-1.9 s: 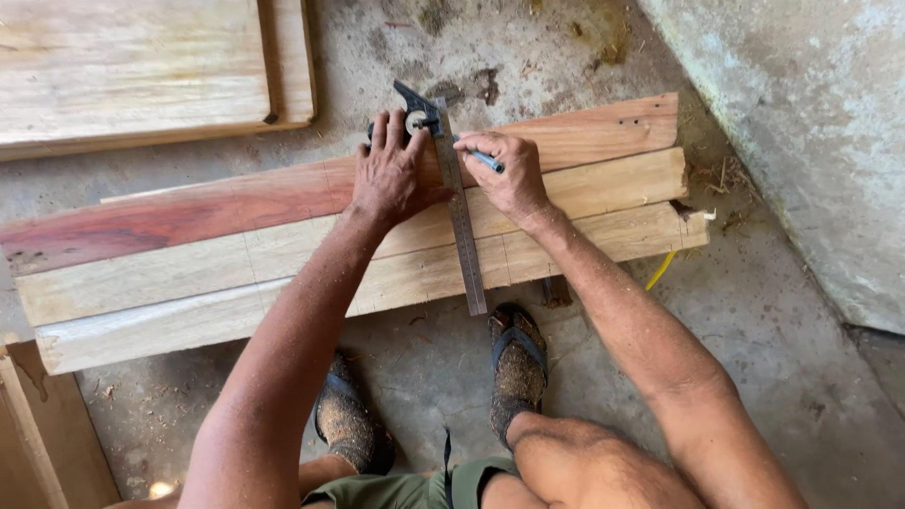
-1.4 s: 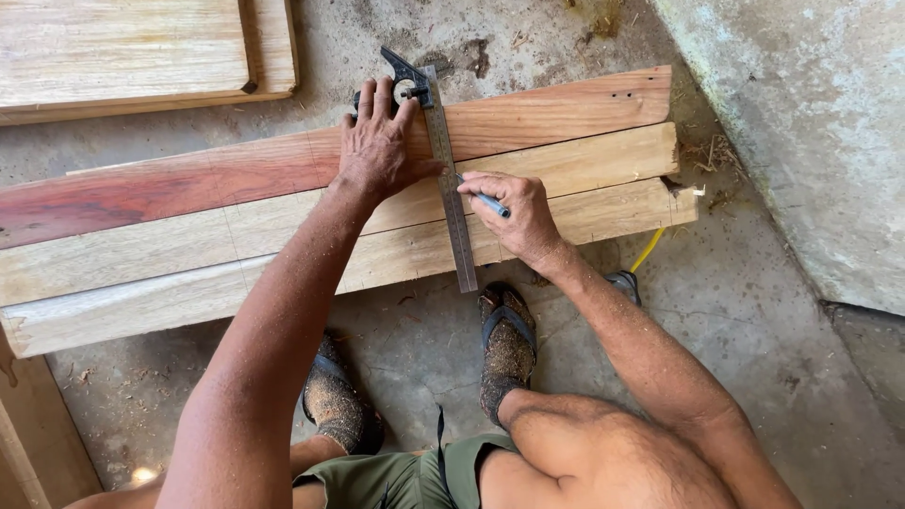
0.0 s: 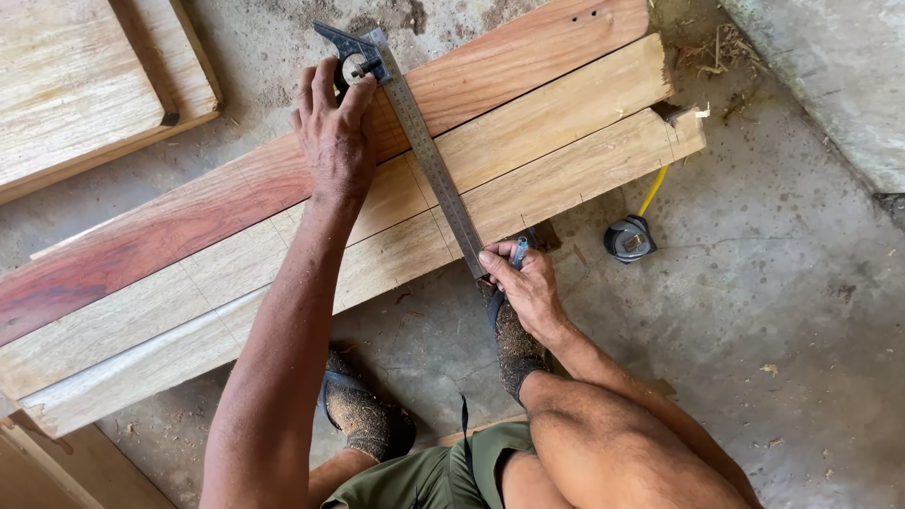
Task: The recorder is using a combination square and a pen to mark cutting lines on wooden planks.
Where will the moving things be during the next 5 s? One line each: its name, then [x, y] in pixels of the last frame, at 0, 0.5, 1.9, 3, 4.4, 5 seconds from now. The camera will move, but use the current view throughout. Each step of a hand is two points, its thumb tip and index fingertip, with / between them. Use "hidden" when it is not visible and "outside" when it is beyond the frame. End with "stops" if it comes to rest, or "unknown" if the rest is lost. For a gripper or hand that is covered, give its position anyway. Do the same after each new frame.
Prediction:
metal combination square: [410, 122] [413, 121] [413, 128] [409, 129] [407, 126] [459, 108]
light blue pen: [518, 254] [517, 251] [540, 216] [458, 152] [606, 169] [552, 246]
left hand: [364, 99]/[369, 84] [362, 99]/[370, 80] [419, 165]/[364, 77] [415, 167]/[362, 77] [379, 131]/[365, 82] [407, 72]/[417, 60]
right hand: [484, 257]/[483, 258] [486, 253]/[484, 258] [528, 195]/[509, 204] [440, 154]/[431, 144] [579, 163]/[562, 170] [523, 242]/[520, 237]

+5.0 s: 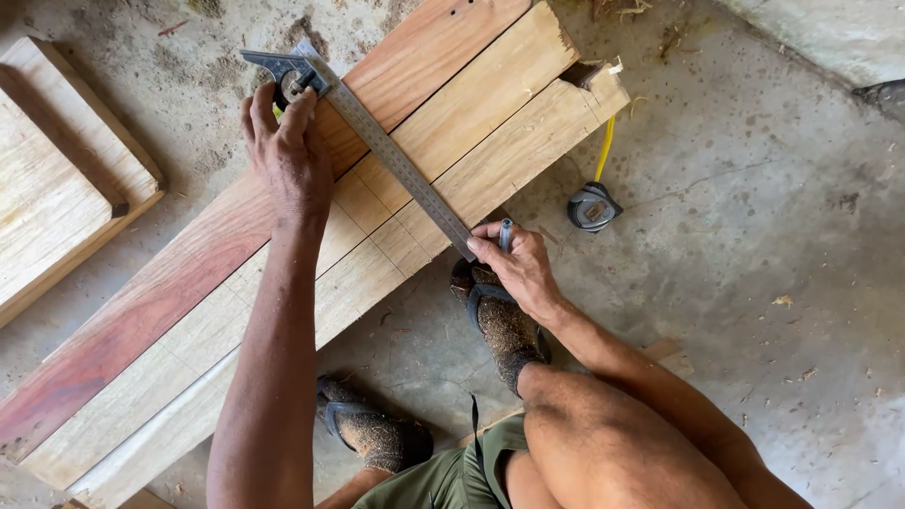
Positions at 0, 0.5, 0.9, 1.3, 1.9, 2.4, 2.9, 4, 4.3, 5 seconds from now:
light blue pen: [505, 239] [503, 233] [503, 231] [502, 229] [503, 229] [483, 169] [364, 97] [418, 152] [414, 160] [456, 202]
left hand: [305, 108]/[313, 94] [306, 109]/[309, 92] [303, 110]/[310, 93] [304, 112]/[306, 92] [354, 136]/[306, 97] [376, 155]/[298, 89] stops
right hand: [472, 243]/[472, 237] [469, 240]/[469, 238] [470, 238]/[470, 237] [470, 237]/[469, 236] [468, 237]/[466, 235] [470, 144]/[458, 160] [343, 100]/[333, 92] [396, 160]/[387, 147] [396, 164]/[384, 151] [438, 207]/[427, 197]

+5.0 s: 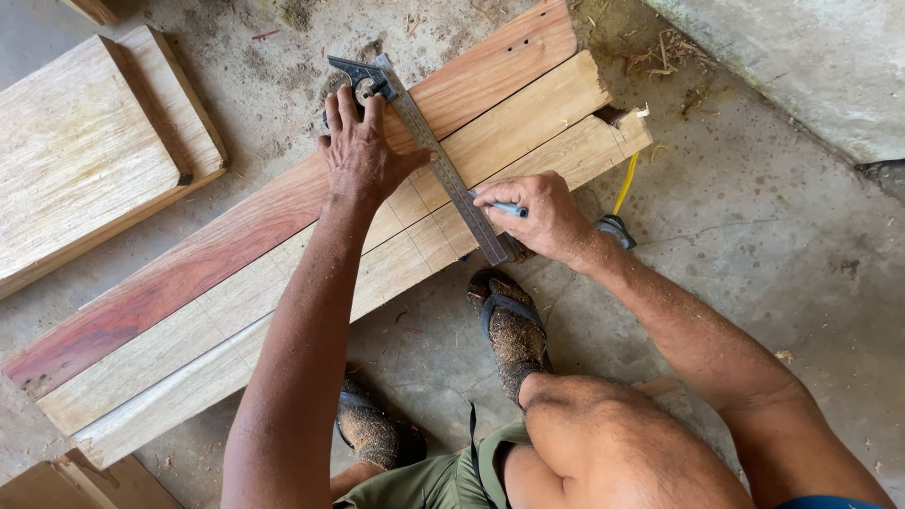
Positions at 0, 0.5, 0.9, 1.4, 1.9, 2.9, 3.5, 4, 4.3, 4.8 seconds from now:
metal combination square: [426, 140] [431, 144] [460, 121] [466, 108] [463, 106] [461, 106] [461, 104] [462, 111] stops
light blue pen: [505, 206] [617, 245] [574, 251] [567, 234] [564, 237] [596, 223] [549, 127] [672, 150] [596, 155] [516, 140]
left hand: [432, 164]/[379, 100] [384, 122]/[389, 103] [413, 96]/[419, 80] [418, 81]/[424, 70] [417, 81]/[423, 70] [467, 139]/[417, 61] [467, 142]/[418, 68] [469, 141]/[421, 67] [465, 140]/[415, 66] [466, 140]/[411, 70]
right hand: [488, 209]/[479, 198] [593, 240]/[579, 249] [547, 245]/[542, 245] [535, 230]/[532, 225] [531, 232]/[527, 225] [567, 209]/[556, 210] [526, 127]/[529, 119] [637, 136]/[647, 121] [574, 148]/[579, 133] [498, 134]/[496, 117]

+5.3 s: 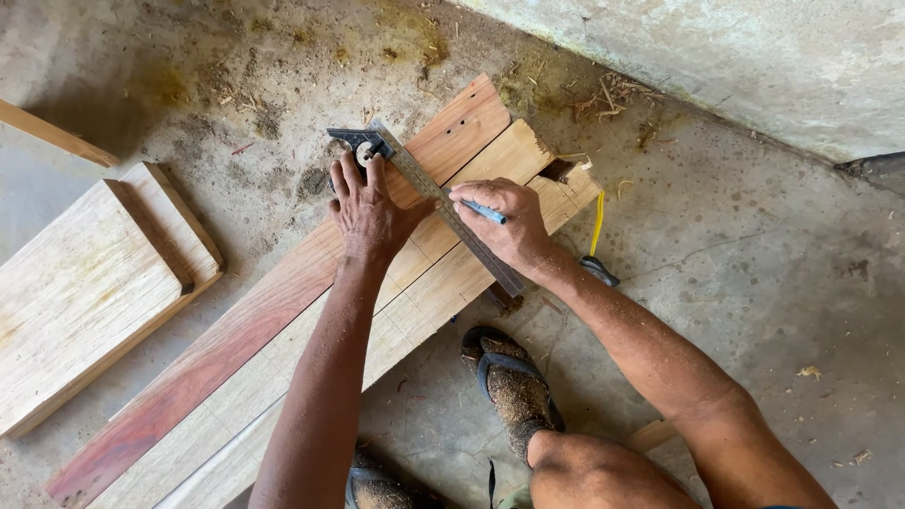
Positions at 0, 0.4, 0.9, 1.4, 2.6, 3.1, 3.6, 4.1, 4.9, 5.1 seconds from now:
metal combination square: [424, 185] [423, 182] [425, 182] [431, 184] [463, 146] stops
light blue pen: [479, 208] [477, 210] [484, 215] [563, 295] [577, 253] stops
left hand: [436, 209]/[375, 156] [435, 208]/[375, 154] [436, 206]/[374, 150] [413, 189]/[378, 150] [410, 130]/[417, 115] [411, 133]/[422, 117] [410, 136]/[423, 118] stops
right hand: [459, 208]/[454, 195] [457, 207]/[453, 194] [464, 211]/[460, 199] [548, 300]/[543, 303] [552, 256]/[545, 250] stops

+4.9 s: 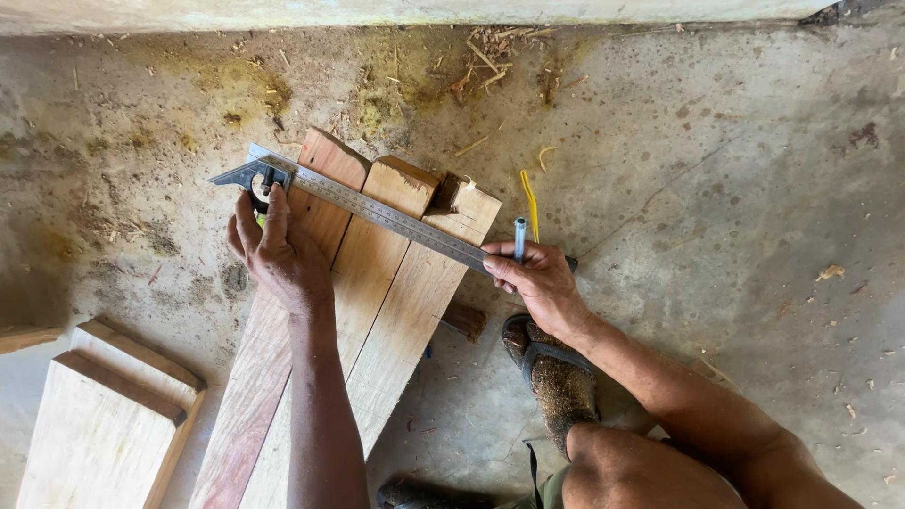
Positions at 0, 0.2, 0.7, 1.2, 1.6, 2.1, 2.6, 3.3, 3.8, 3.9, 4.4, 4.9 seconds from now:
light blue pen: [519, 242] [521, 242] [520, 237] [517, 240] [539, 215] [406, 216] [401, 223] [402, 225] [410, 226] [405, 226] [575, 227] [527, 257]
left hand: [279, 215]/[280, 187] [280, 216]/[280, 187] [295, 208]/[278, 187] [371, 226]/[267, 193] [370, 225]/[267, 197] [368, 228]/[264, 198] [367, 226]/[263, 197] [366, 226]/[261, 197] [366, 229]/[262, 199] [365, 228]/[262, 200] [348, 225]/[267, 197] [286, 214]/[284, 200]
right hand: [490, 263]/[483, 252] [491, 263]/[484, 252] [493, 262]/[486, 251] [490, 263]/[484, 255] [518, 221]/[498, 217] [378, 221]/[370, 211] [373, 232]/[363, 222] [377, 232]/[366, 223] [381, 234]/[371, 225] [378, 233]/[368, 226] [539, 228]/[526, 232] [492, 269]/[487, 259]

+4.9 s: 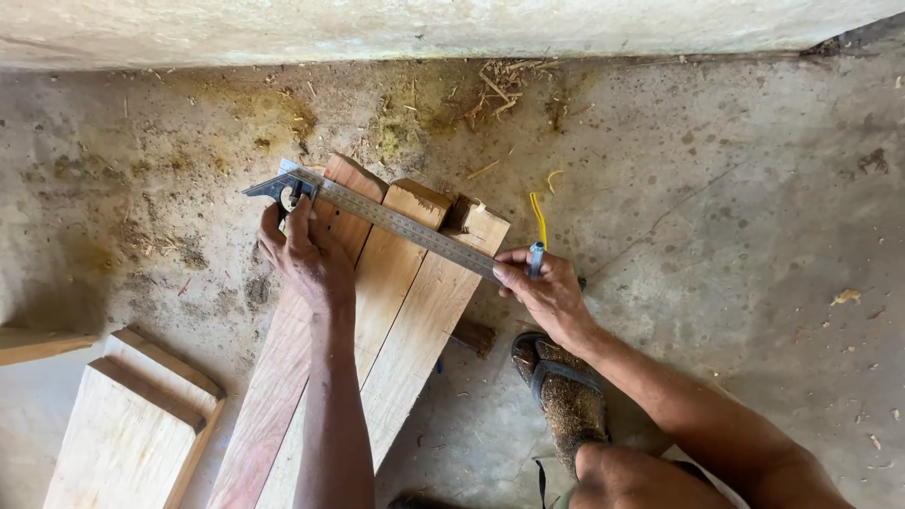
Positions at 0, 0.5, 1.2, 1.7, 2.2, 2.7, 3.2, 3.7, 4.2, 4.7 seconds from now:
light blue pen: [534, 262] [538, 261] [536, 258] [538, 253] [540, 249] [425, 188] [369, 183] [384, 191] [424, 215] [435, 219]
left hand: [310, 213]/[309, 200] [306, 217]/[308, 199] [308, 217]/[307, 199] [309, 214]/[310, 198] [393, 218]/[302, 190] stops
right hand: [500, 272]/[496, 263] [499, 270]/[495, 264] [500, 268]/[495, 261] [501, 266]/[497, 263] [506, 265]/[502, 260] [389, 194]/[395, 197] [345, 185]/[340, 184] [373, 203]/[364, 199] [405, 221]/[395, 217] [419, 226]/[409, 223]

